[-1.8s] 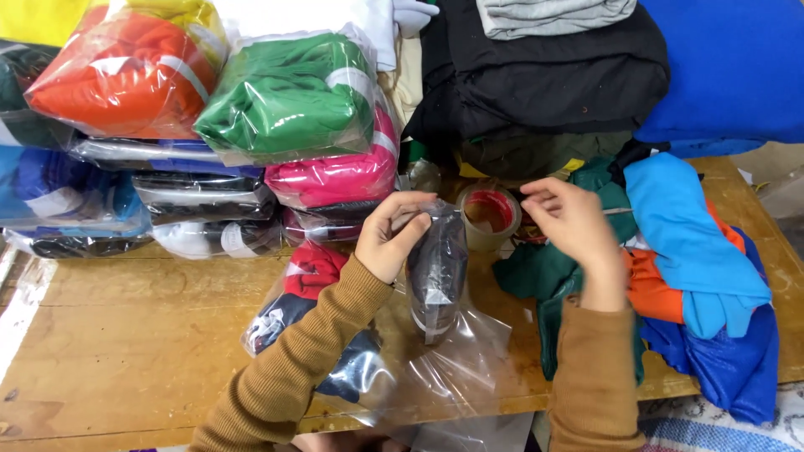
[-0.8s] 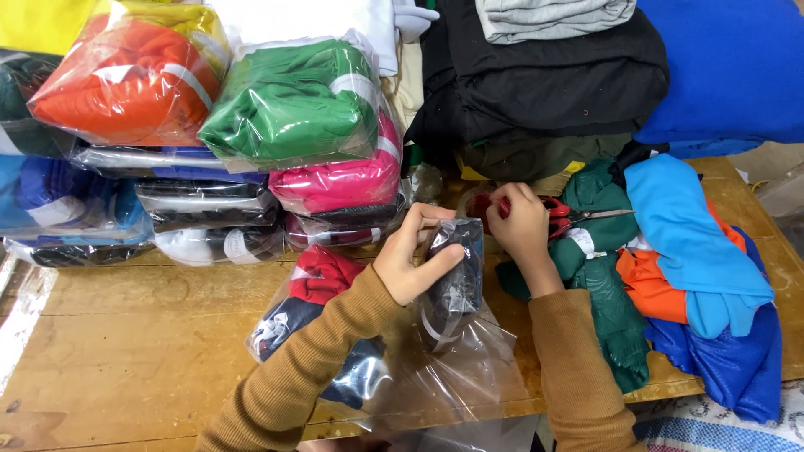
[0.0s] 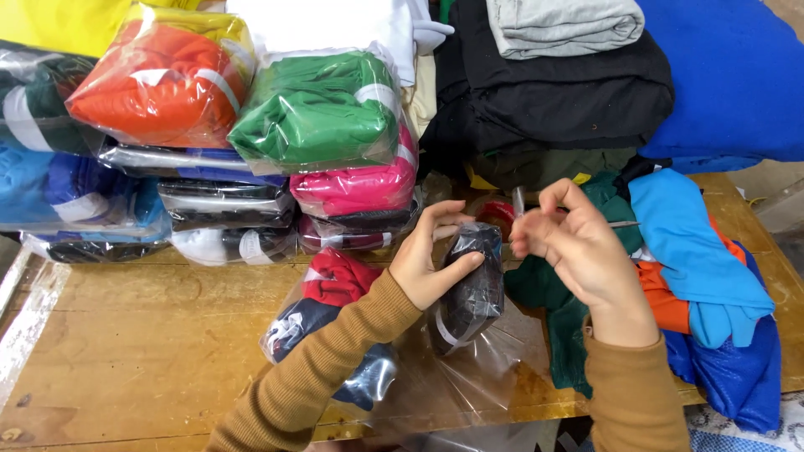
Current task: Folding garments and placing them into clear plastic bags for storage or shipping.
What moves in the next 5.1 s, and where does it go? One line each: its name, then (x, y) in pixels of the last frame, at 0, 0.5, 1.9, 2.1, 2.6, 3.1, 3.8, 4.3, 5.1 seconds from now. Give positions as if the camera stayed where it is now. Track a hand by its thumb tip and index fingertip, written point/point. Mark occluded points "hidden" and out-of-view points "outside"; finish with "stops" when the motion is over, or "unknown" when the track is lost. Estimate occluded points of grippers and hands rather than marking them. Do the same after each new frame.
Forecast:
piece of clear tape: (519, 202) (518, 195) (497, 192) (483, 200) (471, 222) (473, 223) (472, 228) (473, 227) (472, 219)
left hand: (481, 256)/(462, 203) (461, 230)/(460, 211) (466, 233)/(459, 210) (469, 242)/(460, 205) (459, 233)/(458, 217) (459, 236)/(448, 218) (457, 231)/(459, 224) (468, 241)/(451, 215) (470, 233)/(458, 204)
right hand: (530, 216)/(545, 207) (507, 223)/(526, 201) (513, 209)/(507, 195) (501, 216)/(495, 202) (485, 235)/(477, 224) (490, 237)/(482, 219) (481, 249)/(478, 231) (495, 233)/(488, 222) (486, 203)/(478, 209)

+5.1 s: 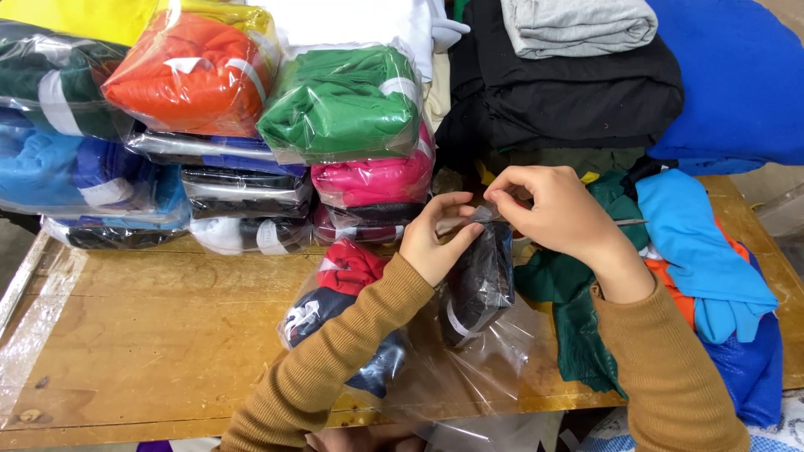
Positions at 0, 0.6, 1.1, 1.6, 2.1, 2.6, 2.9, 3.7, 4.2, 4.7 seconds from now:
piece of clear tape: (484, 212) (483, 212) (484, 211) (486, 219) (488, 229) (490, 234) (491, 234) (488, 231) hidden hidden
left hand: (481, 226)/(469, 199) (482, 225)/(470, 199) (482, 226)/(471, 199) (483, 224)/(483, 212) (477, 227)/(483, 224) (478, 229)/(485, 227) (471, 226)/(483, 225) (487, 239)/(483, 223) (482, 234)/(480, 224) (476, 234)/(492, 220)
right hand: (500, 196)/(491, 202) (495, 190)/(490, 201) (494, 194)/(489, 201) (497, 211)/(486, 213) (507, 240)/(502, 240) (503, 250)/(494, 255) (531, 268)/(494, 264) (528, 259)/(487, 242) (524, 246)/(490, 224) (517, 239)/(493, 216)

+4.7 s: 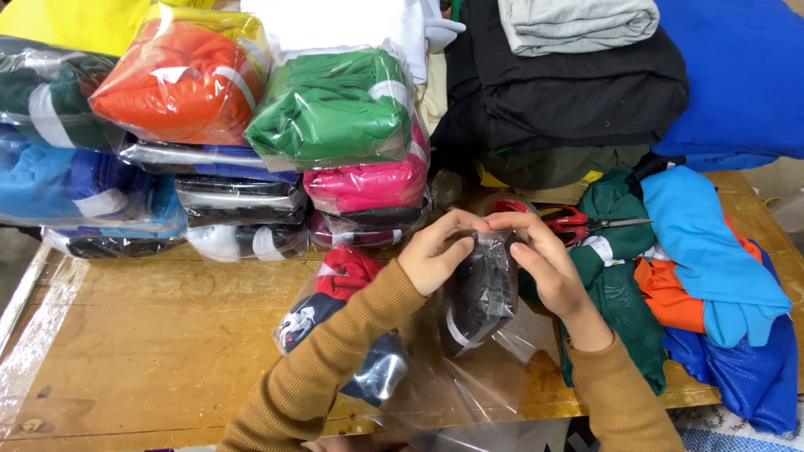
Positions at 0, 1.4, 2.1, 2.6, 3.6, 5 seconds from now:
black garment in clear plastic bag: (480, 290) (487, 290) (481, 293) (472, 290) (481, 254) (458, 42)
left hand: (473, 237)/(489, 223) (491, 249)/(491, 246) (472, 238)/(485, 219) (461, 238)/(476, 235) (497, 272)/(474, 207) (211, 281)/(229, 292)
right hand: (515, 242)/(490, 219) (531, 254)/(504, 247) (531, 274)/(495, 241) (520, 256)/(495, 217) (528, 236)/(496, 217) (442, 106)/(469, 91)

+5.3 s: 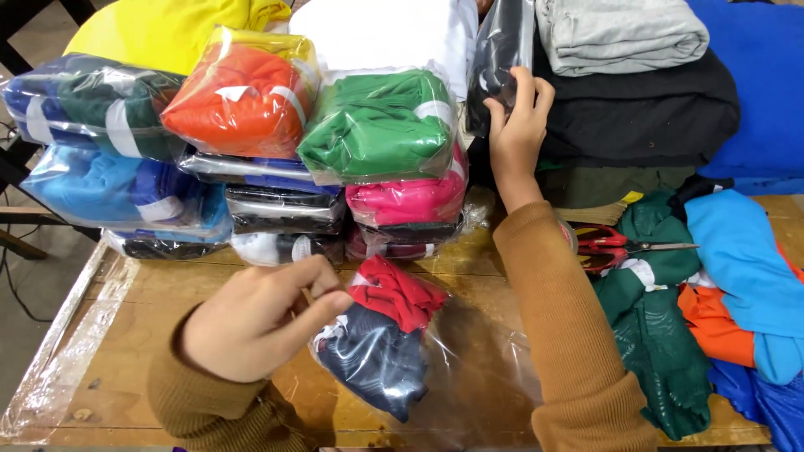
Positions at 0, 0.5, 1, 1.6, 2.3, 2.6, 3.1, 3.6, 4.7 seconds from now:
left hand: (344, 299)/(323, 309) (387, 321)/(374, 309) (379, 320)/(374, 291) (377, 319)/(376, 282) (377, 316)/(374, 269) (374, 309)/(370, 264) (374, 306)/(370, 261) (374, 306)/(368, 261) (364, 308)/(362, 265)
right hand: (491, 101)/(512, 71) (515, 120)/(521, 57) (495, 110)/(513, 62) (509, 118)/(511, 67) (518, 115)/(511, 73) (513, 116)/(508, 72) (507, 116)/(509, 71) (496, 111)/(509, 71) (517, 124)/(511, 71)

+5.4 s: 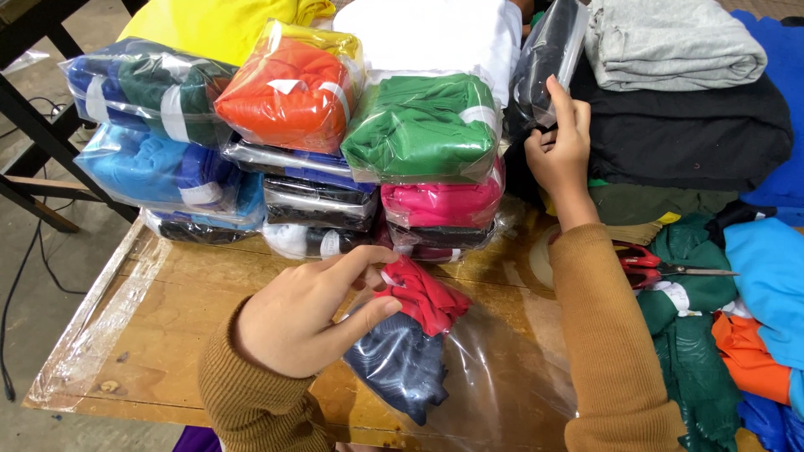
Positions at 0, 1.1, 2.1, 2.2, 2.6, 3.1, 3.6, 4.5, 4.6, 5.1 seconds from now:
clear plastic bag with red and navy garments: (416, 344) (416, 344) (416, 344) (416, 344) (416, 344) (430, 340) (426, 349) (486, 328) (516, 320) (511, 291)
left hand: (395, 304)/(393, 261) (395, 305)/(393, 261) (391, 290)/(389, 252) (392, 293)/(390, 255) (419, 326)/(411, 263) (438, 390)/(430, 310) (382, 442)/(428, 443) (490, 367)/(503, 330) (474, 343)/(466, 314) (448, 269)/(430, 244)
right hand: (542, 134)/(549, 81) (554, 119)/(550, 82) (549, 122)/(559, 86) (539, 140)/(537, 112) (497, 359)/(497, 309) (494, 334)/(493, 323) (526, 330)/(497, 313) (519, 280)/(519, 291) (527, 260)/(541, 291) (537, 259)/(522, 266)

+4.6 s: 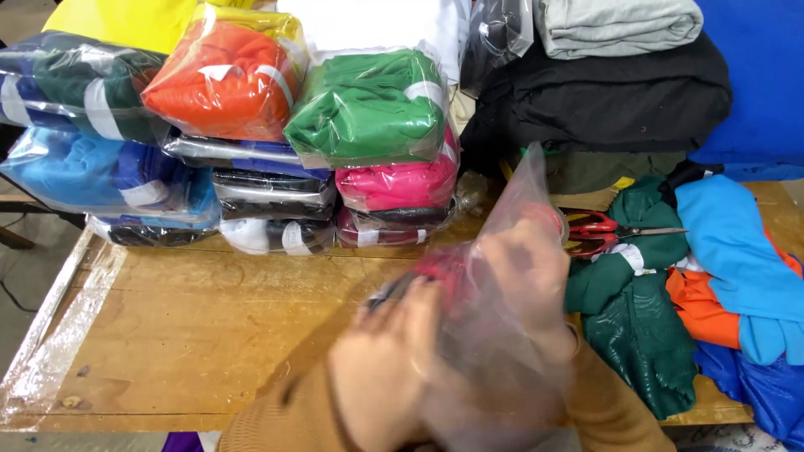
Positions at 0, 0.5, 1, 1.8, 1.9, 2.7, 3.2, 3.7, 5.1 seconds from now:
clear plastic bag with red and navy garments: (455, 299) (454, 270) (457, 276) (356, 343) (364, 339) (380, 344) (386, 345) (387, 346) (374, 344)
left hand: (438, 324)/(429, 297) (405, 254)/(388, 231) (421, 315)/(405, 262) (352, 319)/(360, 289) (364, 305)/(363, 272) (374, 262)/(367, 271) (382, 270)/(374, 274) (381, 271)/(378, 271) (376, 338)/(374, 279)
right hand: (487, 239)/(501, 268) (498, 237)/(485, 245) (518, 238)/(492, 251) (528, 264)/(519, 256) (528, 268)/(522, 281) (398, 371)/(390, 345) (409, 365)/(426, 360) (410, 378)/(390, 378) (424, 345)/(421, 328)

